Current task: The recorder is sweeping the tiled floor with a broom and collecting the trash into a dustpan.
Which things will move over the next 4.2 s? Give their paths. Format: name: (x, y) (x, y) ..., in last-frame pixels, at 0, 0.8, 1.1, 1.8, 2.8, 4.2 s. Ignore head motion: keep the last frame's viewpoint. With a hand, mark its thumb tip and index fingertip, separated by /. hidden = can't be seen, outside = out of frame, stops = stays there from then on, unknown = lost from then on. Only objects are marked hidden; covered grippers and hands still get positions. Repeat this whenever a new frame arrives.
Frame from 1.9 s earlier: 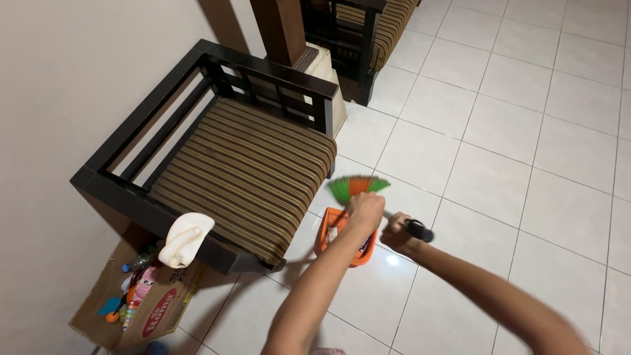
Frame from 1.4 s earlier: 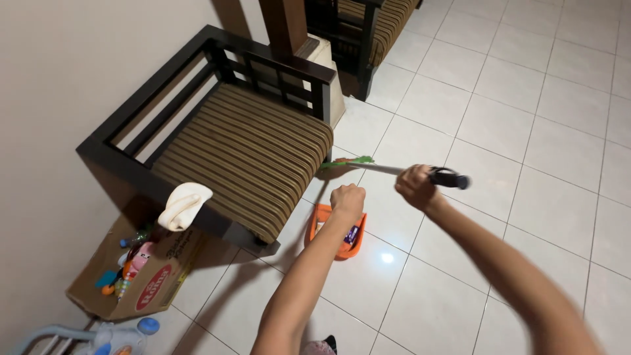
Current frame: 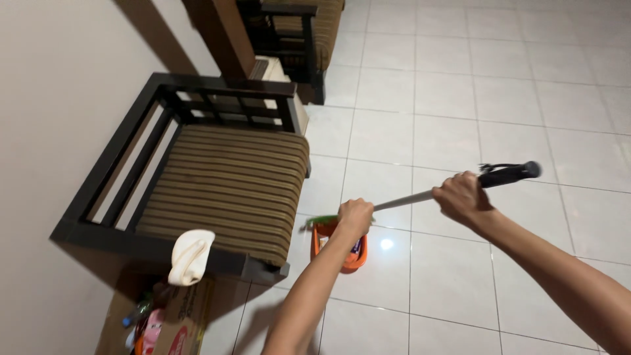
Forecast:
green and orange broom: (404, 201) (425, 225) (462, 190) (490, 232) (585, 274) outside
orange long-handled dustpan: (339, 245) (376, 248) (377, 247) (399, 261) (470, 282) (482, 333)
left hand: (361, 220)/(365, 215) (403, 216)/(407, 218) (398, 219)/(399, 221) (416, 234)/(419, 231) (493, 259)/(500, 261) (534, 336)/(535, 340)
right hand: (449, 190)/(453, 200) (453, 235)/(458, 240) (505, 199)/(507, 209) (555, 253)/(556, 258) outside outside

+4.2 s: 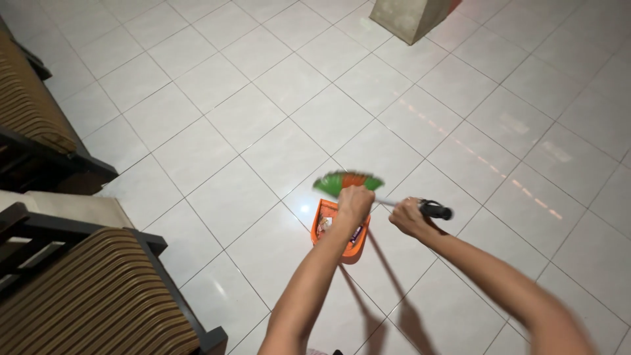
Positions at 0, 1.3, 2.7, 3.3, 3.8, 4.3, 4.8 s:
green and orange broom: (386, 203) (496, 186) (504, 256) (493, 243) (580, 250) (596, 243) (620, 289)
orange long-handled dustpan: (340, 230) (415, 254) (437, 271) (439, 276) (465, 287) (565, 312) (585, 315)
left hand: (361, 200)/(364, 201) (425, 229)/(430, 231) (465, 245)/(468, 250) (460, 247)/(461, 249) (484, 260)/(488, 259) (598, 301)/(598, 303) (615, 297)/(619, 298)
right hand: (406, 214)/(408, 214) (537, 205)/(535, 199) (526, 277)/(524, 279) (512, 260)/(512, 270) outside (618, 264)/(618, 262) outside

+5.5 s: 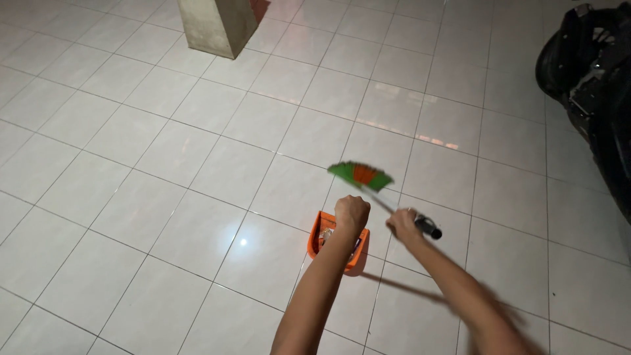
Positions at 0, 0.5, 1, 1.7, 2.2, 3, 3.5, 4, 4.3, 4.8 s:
green and orange broom: (382, 201) (423, 199) (460, 207) (457, 209) (510, 239) (550, 283) (540, 234) (600, 260) (586, 195) (559, 147)
orange long-handled dustpan: (338, 242) (349, 247) (407, 263) (425, 273) (430, 285) (500, 303) (506, 303) (504, 298) (513, 268) (540, 224)
left hand: (357, 211)/(359, 214) (372, 227)/(371, 230) (437, 254)/(439, 254) (440, 238)/(442, 241) (461, 263)/(460, 263) (542, 278)/(543, 278) (535, 268)/(534, 270) (533, 270)/(532, 267) (544, 247)/(547, 248) (582, 202)/(583, 203)
right hand: (404, 227)/(405, 223) (465, 216)/(457, 206) (468, 230)/(469, 232) (475, 239)/(477, 235) (567, 246)/(564, 249) (582, 300)/(587, 302) (571, 257)/(576, 258) outside (624, 221)/(618, 209) (578, 163)/(583, 157)

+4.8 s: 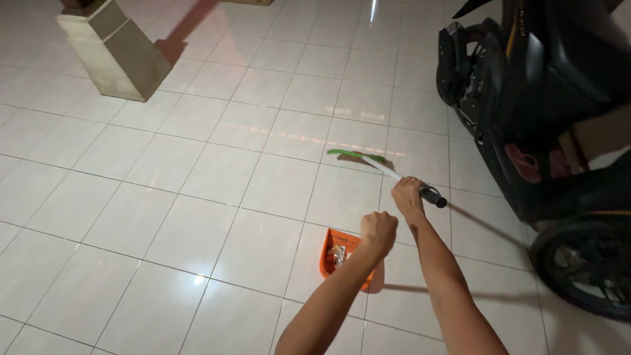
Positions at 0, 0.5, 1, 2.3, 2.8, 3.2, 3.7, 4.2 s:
green and orange broom: (386, 171) (405, 220) (418, 193) (379, 298) (424, 316) outside outside outside
orange long-handled dustpan: (348, 259) (352, 256) (353, 264) outside outside outside outside outside
left hand: (385, 231)/(388, 232) (386, 226)/(389, 227) (387, 225)/(390, 228) (367, 333)/(370, 328) outside outside outside outside
right hand: (404, 185)/(409, 179) (431, 226)/(435, 228) (441, 210)/(444, 206) (393, 316)/(390, 319) (462, 346)/(459, 331) outside outside outside

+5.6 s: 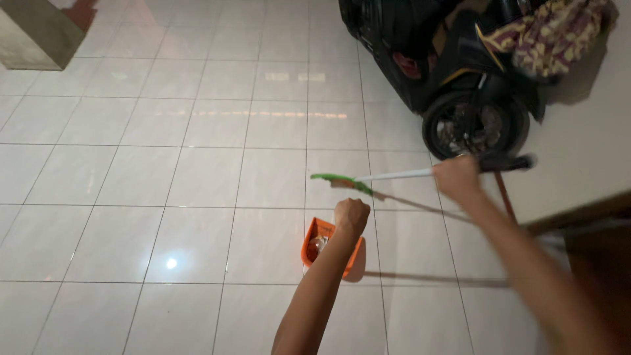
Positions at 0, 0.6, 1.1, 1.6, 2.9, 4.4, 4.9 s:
green and orange broom: (404, 175) (398, 218) (402, 200) (395, 265) (391, 262) outside (234, 343)
orange long-handled dustpan: (331, 248) (347, 255) (351, 287) (344, 312) (350, 318) outside outside
left hand: (357, 214)/(361, 216) (355, 215)/(358, 215) (352, 260)/(356, 255) (358, 283)/(361, 276) (353, 276)/(355, 276) outside outside
right hand: (443, 175)/(443, 176) (435, 210)/(434, 212) (426, 206)/(429, 207) (429, 263)/(431, 265) (422, 250)/(425, 254) outside (258, 337)/(264, 338)

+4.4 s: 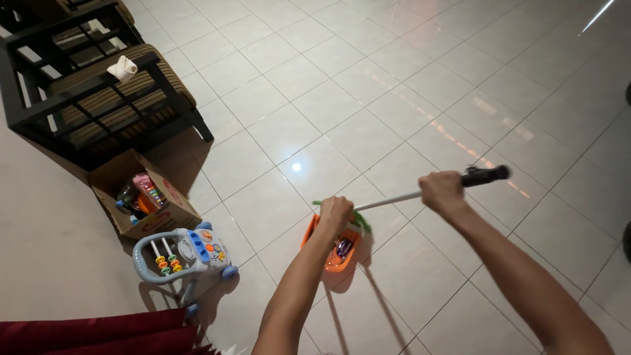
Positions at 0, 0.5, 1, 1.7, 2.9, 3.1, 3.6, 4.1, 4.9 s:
green and orange broom: (397, 199) (402, 157) (376, 193) (362, 156) (323, 153) (300, 154) (275, 175) (261, 142) (274, 152)
orange long-handled dustpan: (332, 244) (330, 225) (332, 220) (313, 216) (265, 211) (246, 211) (230, 207) (227, 204) (231, 210)
left hand: (344, 214)/(345, 213) (334, 197)/(339, 197) (345, 183)/(349, 183) (316, 189)/(321, 188) (272, 183)/(276, 182) (260, 183)/(264, 182) (252, 179)/(254, 177) (258, 176)/(261, 173) (255, 183)/(256, 178)
right hand: (431, 189)/(429, 191) (418, 165)/(418, 171) (400, 198)/(402, 202) (376, 165)/(376, 169) (334, 163)/(336, 165) (311, 166)/(312, 166) (282, 188)/(291, 187) (279, 143)/(281, 143) (297, 140)/(298, 143)

